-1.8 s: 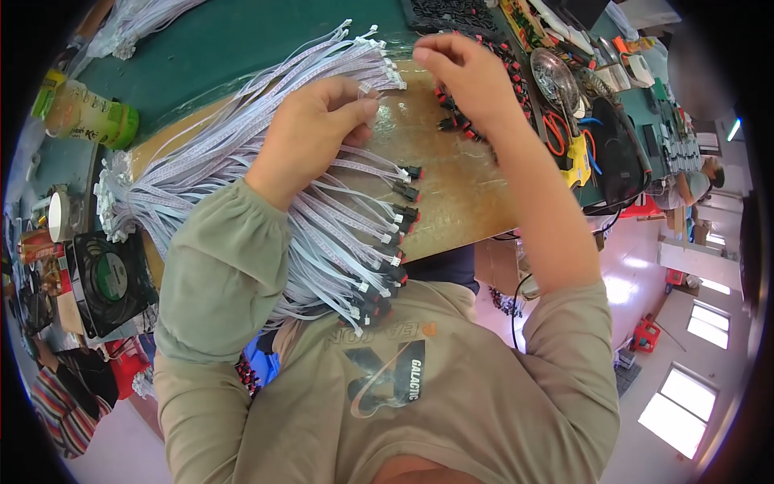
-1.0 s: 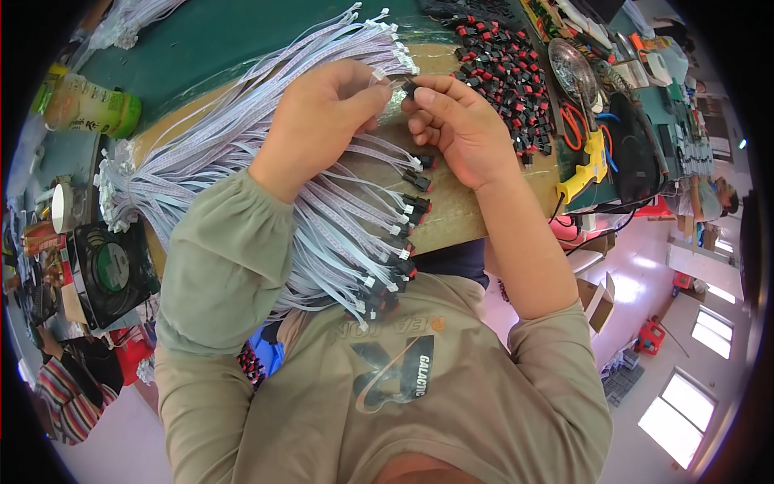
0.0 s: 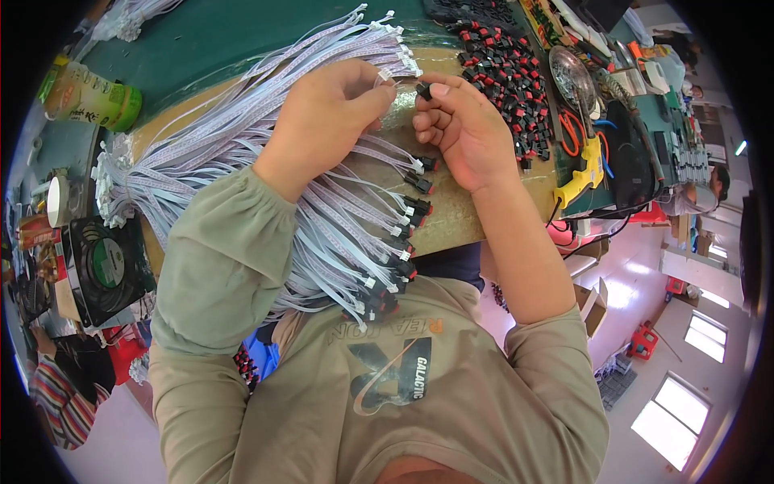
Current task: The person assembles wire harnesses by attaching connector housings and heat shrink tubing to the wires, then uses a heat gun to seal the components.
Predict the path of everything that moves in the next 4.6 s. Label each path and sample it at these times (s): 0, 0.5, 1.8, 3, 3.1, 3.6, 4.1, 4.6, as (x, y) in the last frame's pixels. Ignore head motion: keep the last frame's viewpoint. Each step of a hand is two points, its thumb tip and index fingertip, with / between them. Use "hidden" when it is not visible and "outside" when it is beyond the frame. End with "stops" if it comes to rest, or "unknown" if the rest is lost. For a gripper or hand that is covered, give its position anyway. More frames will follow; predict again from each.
yellow soldering gun: (590, 161) (590, 161) (590, 161) (598, 164) (597, 164) (632, 156) (528, 165) (515, 190)
white ribbon cable: (385, 76) (385, 77) (375, 76) (348, 96) (347, 95) (345, 101) (359, 104) (358, 112)
black and red push-button switch: (424, 91) (417, 93) (403, 83) (372, 79) (372, 79) (370, 84) (377, 91) (390, 84)
left hand: (390, 91)/(384, 96) (390, 89)/(385, 95) (385, 84)/(383, 90) (351, 81)/(350, 91) (349, 80)/(348, 89) (348, 89)/(347, 94) (361, 93)/(362, 101) (369, 84)/(372, 98)
right hand: (439, 87)/(423, 83) (432, 88)/(420, 89) (411, 80)/(399, 66) (567, 165)/(574, 201) (563, 166)/(571, 201) (576, 166)/(579, 152) (473, 213)/(478, 170) (487, 248)/(481, 188)

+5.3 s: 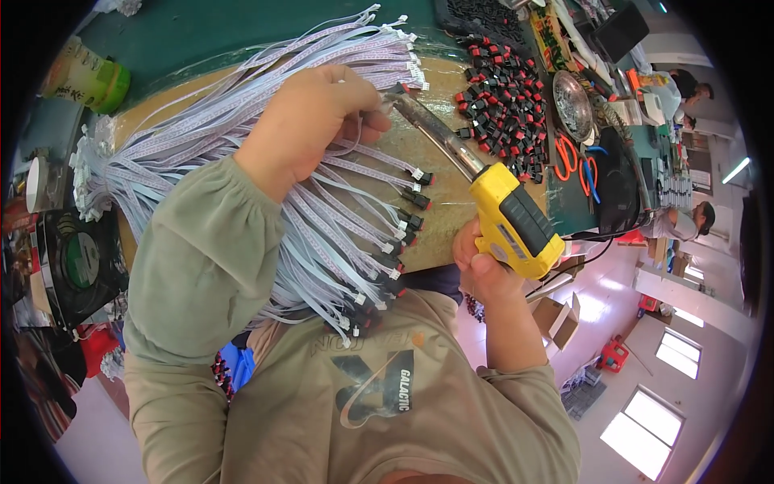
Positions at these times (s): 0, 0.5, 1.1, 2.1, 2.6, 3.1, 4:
yellow soldering gun: (512, 218) (513, 226) (508, 230) (600, 190) (586, 166) (585, 160) (589, 166)
white ribbon cable: (362, 119) (352, 122) (352, 120) (366, 115) (371, 111) (374, 111) (400, 100)
black and red push-button switch: (398, 91) (384, 90) (380, 91) (409, 83) (418, 86) (427, 90) (446, 105)
left hand: (376, 93)/(375, 102) (374, 91)/(374, 101) (381, 90)/(380, 97) (366, 96)/(365, 105) (383, 96)/(378, 104) (387, 97)/(384, 105) (400, 122)/(389, 122)
right hand: (471, 267)/(471, 216) (471, 275)/(474, 220) (463, 267)/(468, 231) (590, 208)/(569, 183) (581, 176)/(567, 178) (588, 187)/(575, 198) (435, 108)/(435, 99)

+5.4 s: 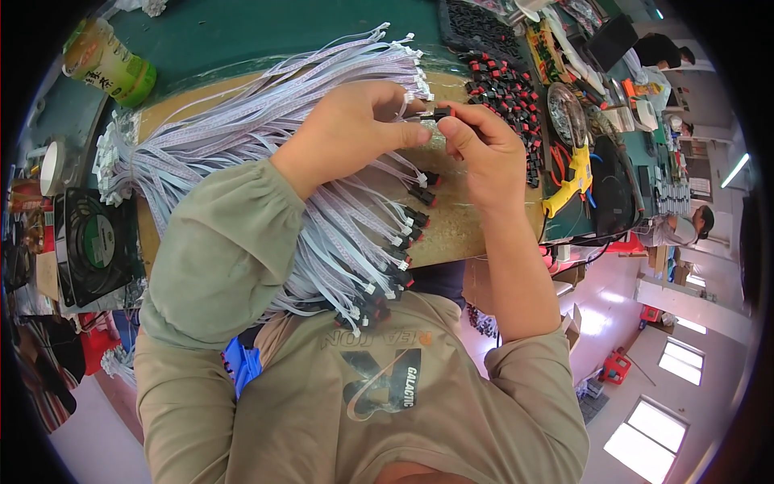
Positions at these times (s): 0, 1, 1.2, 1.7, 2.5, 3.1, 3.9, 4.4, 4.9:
white ribbon cable: (404, 111) (408, 131) (402, 173) stops
black and red push-button switch: (443, 115) (441, 131) (439, 191) (435, 203) stops
white ribbon cable: hidden hidden hidden hidden (412, 124) (394, 111) (397, 111) stops
left hand: (415, 132)/(408, 121) (414, 137)/(411, 123) (403, 116)/(396, 96) (369, 103)/(370, 96) (406, 137)/(408, 130) (397, 121)/(398, 116) (401, 122)/(403, 118) (404, 126)/(406, 121) (405, 127)/(404, 122)
right hand: (440, 127)/(440, 111) (435, 148)/(437, 133) (435, 204)/(439, 188) (452, 184)/(452, 151) (461, 25)/(461, 19) (478, 21)/(474, 17) (440, 108)/(433, 99) (430, 122)/(426, 115) (436, 112)/(426, 101)

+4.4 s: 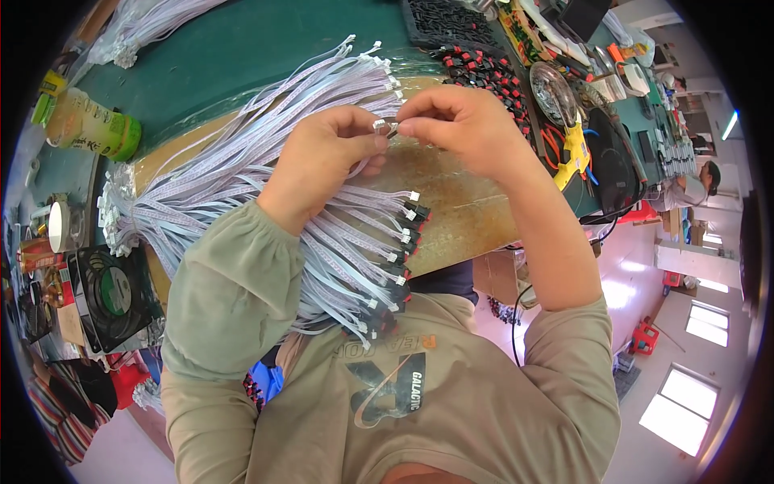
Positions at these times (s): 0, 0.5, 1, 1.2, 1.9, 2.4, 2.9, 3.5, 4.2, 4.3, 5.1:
white ribbon cable: (379, 126) (379, 126) (386, 126) (386, 128) (373, 123) (373, 116) (370, 115) stops
black and red push-button switch: hidden hidden hidden hidden (448, 134) (415, 121) (407, 118) stops
left hand: (383, 139)/(385, 133) (385, 140)/(385, 134) (385, 139)/(384, 126) (384, 139)/(382, 126) (380, 128)/(376, 131) stops
right hand: (409, 131)/(405, 123) (413, 120)/(402, 110) (400, 135)/(394, 123) (404, 134)/(399, 129) (450, 134)/(444, 115) (422, 120)/(410, 111) (418, 113)/(403, 109) (416, 115)/(402, 110) (415, 118)/(402, 112) (415, 117)/(403, 111) (410, 116)/(401, 104)

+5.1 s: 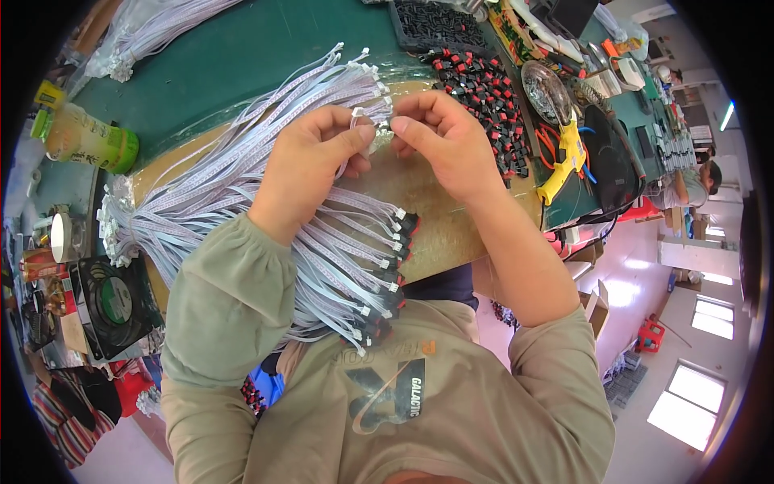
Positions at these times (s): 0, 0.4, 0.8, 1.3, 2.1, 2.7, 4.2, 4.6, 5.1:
yellow soldering gun: (570, 151) (570, 151) (570, 151) (570, 151) (572, 152) (588, 143) (499, 226) (492, 217) (491, 222)
white ribbon cable: (357, 117) (353, 123) (343, 125) (341, 127) (333, 151) (329, 149) (338, 155) stops
black and red push-button switch: (394, 121) (381, 123) (374, 124) (372, 124) (366, 123) (358, 120) (367, 120) stops
left hand: (369, 130)/(368, 131) (366, 130)/(364, 135) (360, 130)/(357, 136) (360, 131)/(357, 137) (343, 130)/(344, 134) (339, 126)/(341, 130) (346, 127)/(352, 135) (351, 126)/(357, 137) (354, 125)/(356, 133)
right hand: (398, 122)/(390, 110) (389, 127)/(385, 113) (380, 131)/(375, 115) (379, 131)/(374, 116) (553, 172)/(559, 192) (555, 173)/(564, 160) (467, 276)/(461, 241) (467, 272)/(463, 221) (466, 279)/(460, 215)

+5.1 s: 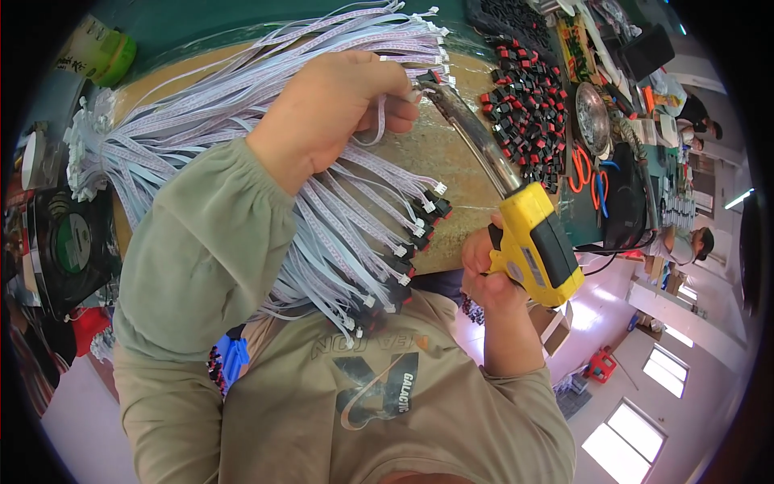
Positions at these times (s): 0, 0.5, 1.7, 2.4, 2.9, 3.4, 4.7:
yellow soldering gun: (535, 241) (526, 239) (518, 241) (602, 228) (599, 189) (609, 197) (609, 197)
white ribbon cable: (382, 111) (383, 110) (384, 107) (381, 114) (389, 91) (419, 90) (423, 96)
black and red push-button switch: (428, 81) (428, 79) (426, 76) (419, 93) (439, 86) (461, 106) (453, 110)
left hand: (407, 83)/(404, 92) (412, 80)/(411, 90) (409, 82)/(408, 90) (405, 88)/(402, 95) (408, 87)/(403, 94) (437, 101)/(435, 101) (425, 125)/(418, 117)
right hand: (483, 288)/(487, 215) (481, 273)/(479, 250) (462, 266)/(466, 249) (586, 252)/(568, 212) (596, 198)/(576, 201) (525, 156)/(521, 137) (468, 123)/(459, 102)

